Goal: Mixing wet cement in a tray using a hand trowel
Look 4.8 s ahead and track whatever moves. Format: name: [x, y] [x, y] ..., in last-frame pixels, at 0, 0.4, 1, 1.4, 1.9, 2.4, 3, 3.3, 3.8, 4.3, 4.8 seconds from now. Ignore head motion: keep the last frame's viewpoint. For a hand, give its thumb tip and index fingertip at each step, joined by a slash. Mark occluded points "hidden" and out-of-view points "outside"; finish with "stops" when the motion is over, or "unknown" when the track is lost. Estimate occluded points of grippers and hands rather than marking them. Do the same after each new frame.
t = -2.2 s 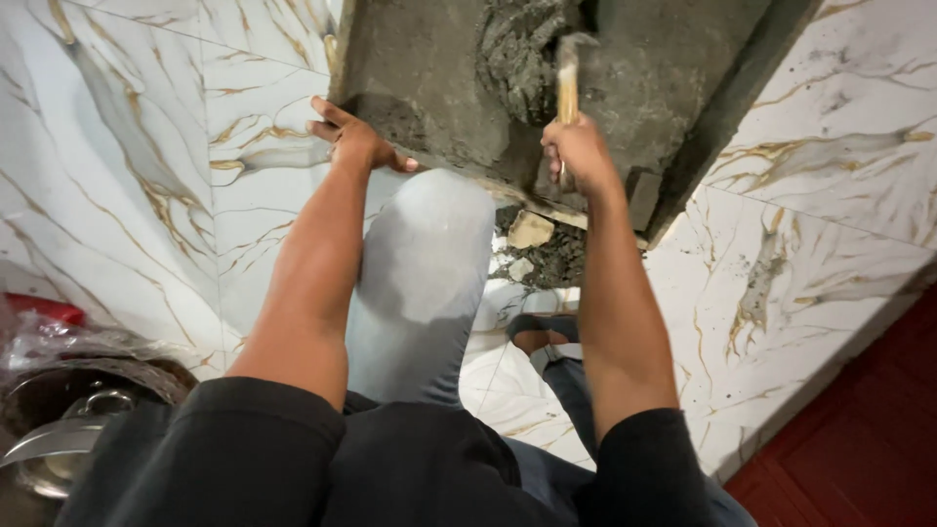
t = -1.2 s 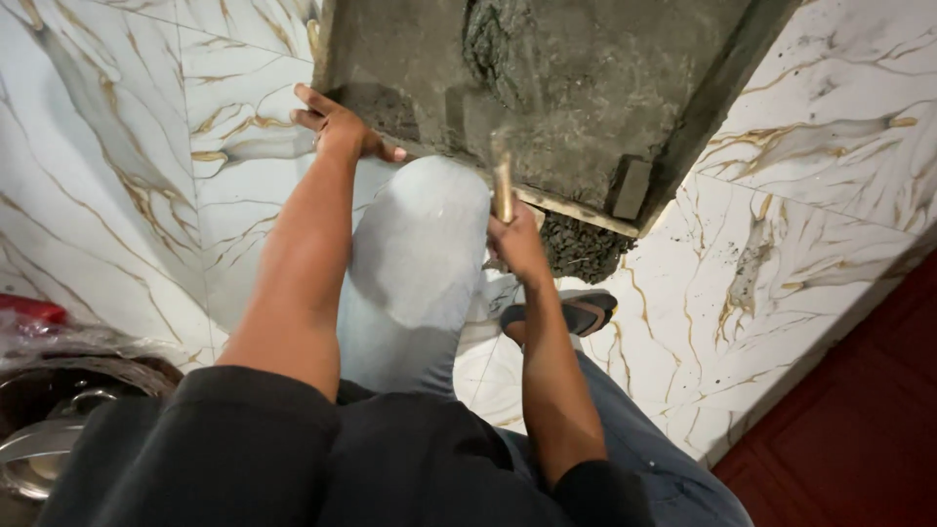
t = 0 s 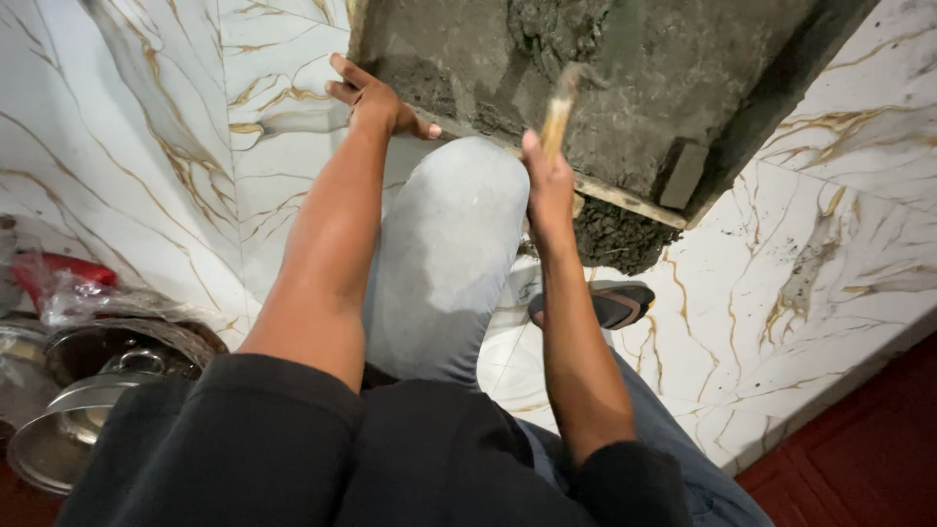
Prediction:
wooden-handled trowel: [564, 91] [716, 146] [585, 100] [642, 62] [605, 100] [580, 98] [692, 64] [600, 111] [737, 47] [555, 66] [644, 39]
left hand: [434, 131]/[347, 69] [440, 126]/[367, 57] [442, 118]/[341, 50] [440, 121]/[351, 48] [440, 111]/[339, 41] [443, 112]/[345, 46] [442, 115]/[343, 49] [443, 110]/[342, 45] [441, 117]/[340, 48] [441, 114]/[340, 45] [436, 121]/[340, 50]
right hand: [529, 137]/[522, 165] [728, 218]/[756, 219] [610, 141]/[651, 148] [657, 108]/[687, 126] [631, 177]/[638, 160] [609, 164]/[621, 153] [691, 137]/[700, 113] [631, 175]/[634, 152] [708, 138]/[740, 67] [582, 157]/[593, 89] [649, 129]/[673, 65]

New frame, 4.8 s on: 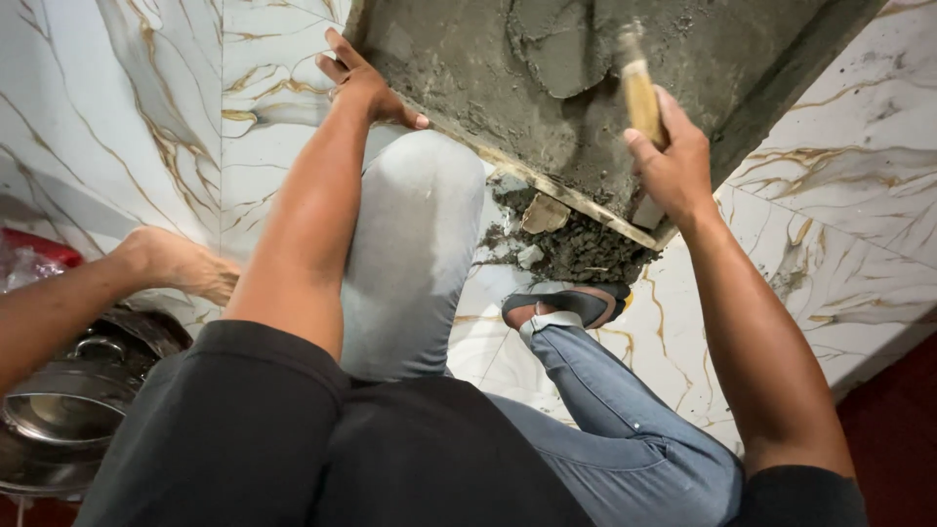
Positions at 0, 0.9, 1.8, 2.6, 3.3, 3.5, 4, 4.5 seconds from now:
wooden-handled trowel: [631, 53] [666, 25] [703, 34] [585, 28] [525, 90] [603, 60] [560, 76] [624, 70]
right hand: [632, 139]/[657, 80] [642, 107]/[647, 96] [671, 101]/[685, 102] [601, 109]/[612, 81] [570, 166]/[587, 145] [613, 133]/[626, 132] [585, 139]/[604, 130] [628, 145]/[646, 145]

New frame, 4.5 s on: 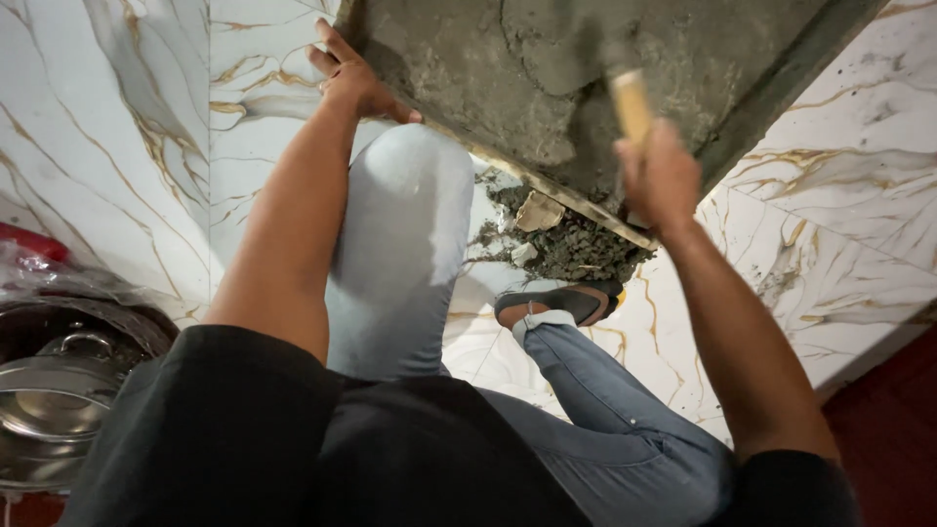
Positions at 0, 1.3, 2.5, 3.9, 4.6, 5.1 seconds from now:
wooden-handled trowel: [622, 67] [733, 60] [709, 52] [600, 74] [601, 34] outside
right hand: [625, 143]/[643, 144] [712, 134]/[727, 138] [681, 126]/[692, 125] [616, 143]/[629, 144] [599, 128]/[616, 111] [620, 29]/[641, 15]

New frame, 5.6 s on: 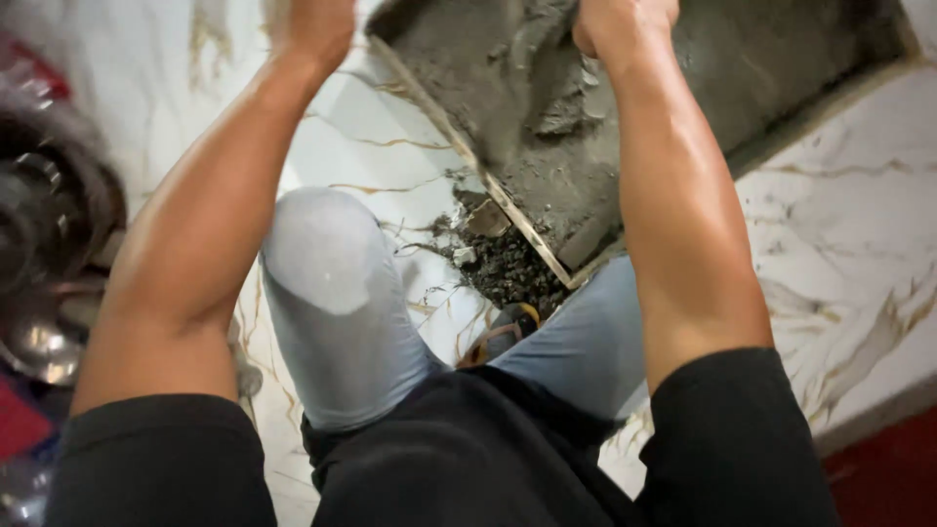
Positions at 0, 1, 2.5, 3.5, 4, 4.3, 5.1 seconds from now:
wooden-handled trowel: [589, 62] [614, 48] [660, 52] [591, 66] [607, 49] [589, 33] [477, 115]
left hand: [314, 36]/[311, 29] [615, 437]/[586, 417] [548, 462]/[563, 403] [550, 454]/[562, 392] [554, 461]/[564, 409] [548, 447]/[549, 397] [563, 450]/[565, 411]
right hand: [620, 24]/[634, 16] [607, 99]/[615, 86] [640, 105]/[643, 78] [589, 119]/[597, 76] [610, 98]/[612, 63] [607, 78]/[598, 46] [473, 135]/[476, 165]

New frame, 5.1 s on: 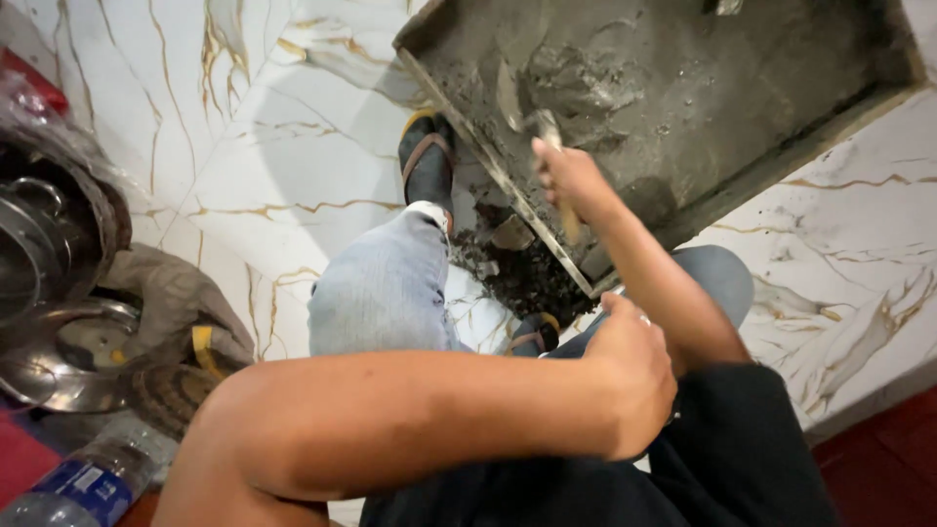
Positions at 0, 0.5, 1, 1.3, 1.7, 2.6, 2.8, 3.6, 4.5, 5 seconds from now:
wooden-handled trowel: [545, 127] [599, 124] [616, 136] [618, 169] [622, 165] [644, 157] [671, 130] [653, 131] [840, 89] [861, 78]
left hand: [641, 407]/[635, 379] [628, 418]/[630, 390] [634, 416]/[634, 387] [628, 415]/[632, 372] [616, 415]/[623, 373] [625, 418]/[624, 381] [620, 413]/[625, 374] [621, 402]/[621, 358] [637, 396]/[638, 354] [640, 357]/[642, 322]
right hand: [539, 144]/[539, 170] [601, 132]/[586, 149] [626, 170]/[618, 172] [638, 199]/[638, 190] [632, 188]/[625, 170] [654, 176]/[653, 160] [688, 152]/[683, 131] [639, 151]/[632, 160] [814, 143]/[856, 93] [850, 139]/[877, 79]

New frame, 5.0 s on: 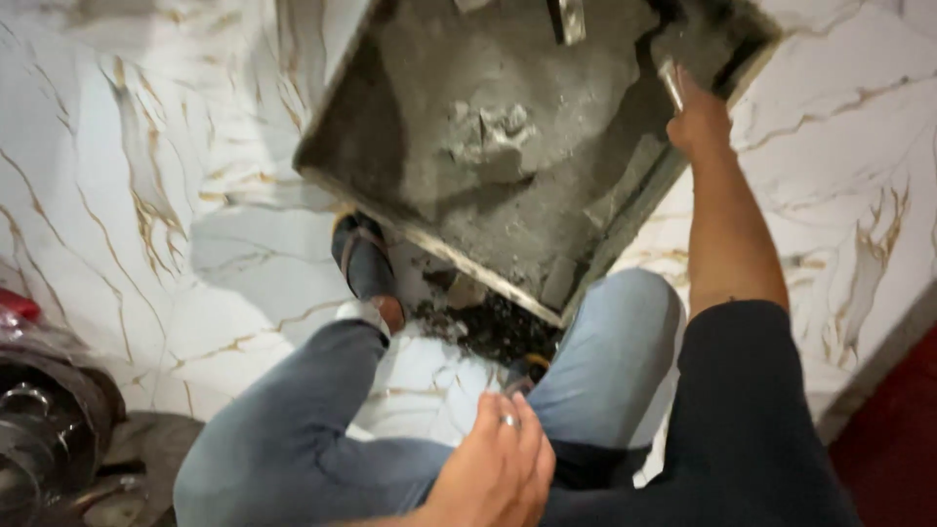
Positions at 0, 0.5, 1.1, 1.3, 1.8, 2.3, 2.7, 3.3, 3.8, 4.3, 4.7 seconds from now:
wooden-handled trowel: [668, 72] [677, 58] [633, 107] [600, 135] [570, 149] [578, 146] [585, 147] [585, 155] [578, 155] [583, 156] [606, 140]
left hand: [537, 458]/[530, 415] [532, 458]/[529, 417] [535, 471]/[527, 421] [524, 491]/[525, 435] [521, 524]/[525, 460] [513, 525]/[524, 462] outside/[524, 463] stops
right hand: [689, 124]/[682, 67] [701, 105]/[693, 56] [674, 157]/[650, 107] [647, 175]/[619, 137] [588, 177]/[601, 206] [600, 185]/[624, 189] [595, 184]/[627, 196] [596, 188]/[623, 193] [592, 189]/[618, 200] [595, 188]/[620, 202] [610, 174]/[633, 193]

